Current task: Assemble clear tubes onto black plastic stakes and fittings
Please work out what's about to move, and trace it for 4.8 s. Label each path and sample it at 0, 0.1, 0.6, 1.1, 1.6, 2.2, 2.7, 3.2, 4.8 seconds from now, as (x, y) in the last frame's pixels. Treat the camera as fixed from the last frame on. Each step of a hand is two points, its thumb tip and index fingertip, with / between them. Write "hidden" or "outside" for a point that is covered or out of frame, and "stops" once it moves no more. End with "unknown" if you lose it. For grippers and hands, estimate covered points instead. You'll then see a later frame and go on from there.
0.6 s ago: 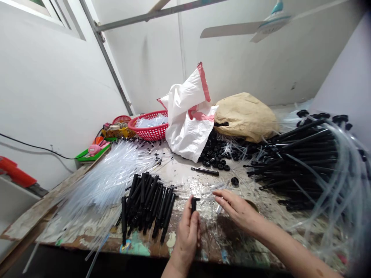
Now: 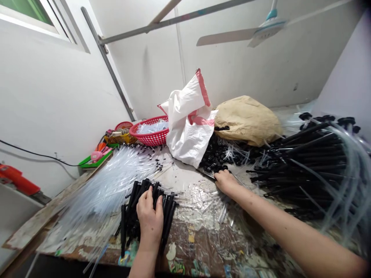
black plastic stake: (209, 176) (210, 178) (198, 211) (193, 225) (196, 227) (198, 230) (196, 228) (196, 228) (186, 221)
short clear tube: hidden hidden hidden (215, 193) (256, 211) (246, 213) (210, 205) (209, 206) (199, 201)
left hand: (160, 197)/(153, 187) (166, 199)/(159, 186) (205, 214)/(200, 199) (195, 214)/(196, 206) (200, 218)/(199, 210) (201, 221)/(193, 203) (200, 221)/(194, 205) (201, 223)/(196, 206) (192, 218)/(183, 201)
right hand: (218, 181)/(215, 183) (218, 178)/(218, 183) (217, 188)/(216, 196) (217, 191)/(214, 190) (262, 209)/(253, 208) (251, 212)/(247, 213) (218, 210)/(215, 211) (215, 208)/(213, 210) (219, 206)/(213, 202)

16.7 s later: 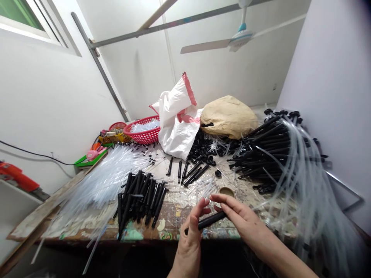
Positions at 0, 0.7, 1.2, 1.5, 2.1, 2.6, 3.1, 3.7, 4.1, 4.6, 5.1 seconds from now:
black plastic stake: (206, 222) (199, 230) (185, 210) (188, 211) (189, 213) (190, 215) (187, 215) (186, 214) (186, 216) (187, 216) (179, 214)
short clear tube: hidden hidden hidden (204, 185) (226, 191) (226, 192) (198, 193) (197, 194) (198, 196) (199, 199) (188, 193)
left hand: (192, 218)/(202, 202) (203, 214)/(205, 205) (186, 194)/(189, 192) (190, 197)/(193, 192) (193, 201)/(193, 194) (192, 203)/(193, 194) (186, 200)/(190, 193) (186, 200)/(190, 192) (188, 201)/(192, 193) (190, 202)/(195, 195) (178, 200)/(179, 195)
right hand: (221, 202)/(211, 196) (221, 194)/(214, 189) (207, 182)/(205, 183) (207, 181)/(207, 182) (230, 188)/(229, 191) (231, 190)/(233, 194) (202, 196)/(201, 199) (200, 197)/(199, 199) (199, 197)/(200, 204) (199, 200)/(204, 208) (205, 204)/(200, 194)

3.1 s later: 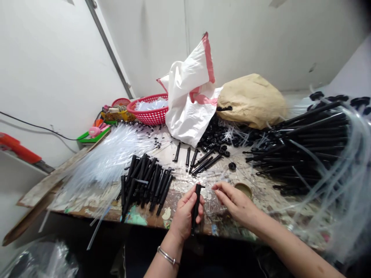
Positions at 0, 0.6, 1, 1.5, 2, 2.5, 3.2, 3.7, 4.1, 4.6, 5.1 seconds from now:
black plastic stake: (195, 208) (195, 208) (195, 210) (196, 210) (187, 207) (119, 165) hidden hidden hidden hidden hidden
black plastic stake: (177, 151) (177, 151) (177, 151) (177, 151) (177, 151) (177, 151) (176, 150) (180, 143) (195, 228) (188, 213) (189, 210)
short clear tube: (211, 187) (208, 187) (209, 190) (210, 193) (199, 185) (131, 151) hidden hidden hidden hidden hidden
short clear tube: hidden hidden hidden hidden hidden hidden hidden hidden hidden (200, 178) (239, 184)
left hand: (196, 193)/(200, 185) (197, 194)/(200, 184) (199, 195)/(202, 185) (201, 196)/(206, 188) (187, 192)/(187, 185) (123, 154)/(121, 151) (153, 171)/(151, 162) (174, 184)/(182, 182) (202, 210)/(208, 206) (190, 194)/(194, 185) (193, 195)/(195, 186)
right hand: (216, 191)/(213, 193) (213, 191)/(211, 193) (212, 191)/(211, 198) (210, 194)/(215, 203) (217, 200)/(212, 187) (210, 220)/(205, 225) (170, 156)/(172, 152) (193, 150)/(188, 148) (202, 213)/(197, 216) (200, 176)/(199, 179) (244, 181)/(241, 184)

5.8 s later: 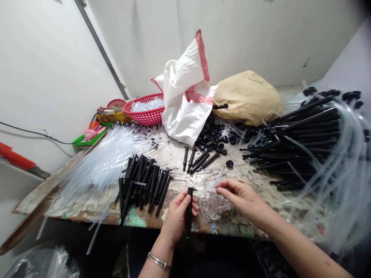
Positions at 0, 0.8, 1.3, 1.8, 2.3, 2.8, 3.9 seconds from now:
black plastic stake: (189, 212) (183, 211) (184, 212) (184, 213) (185, 211) (129, 169) hidden
black plastic stake: (185, 158) (185, 158) (185, 158) (185, 158) (185, 158) (185, 158) (185, 185)
short clear tube: (213, 189) (199, 188) (198, 189) (199, 193) (199, 192) (141, 152) hidden
left hand: (191, 195)/(195, 192) (187, 196)/(190, 188) (187, 196)/(191, 189) (190, 197)/(196, 199) (191, 198)/(196, 192) (132, 156)/(130, 152) (183, 183)/(187, 177)
right hand: (220, 189)/(217, 190) (204, 190)/(203, 190) (201, 190)/(198, 192) (199, 192)/(201, 201) (199, 192)/(197, 198) (208, 200)/(204, 204) (190, 193)/(188, 190)

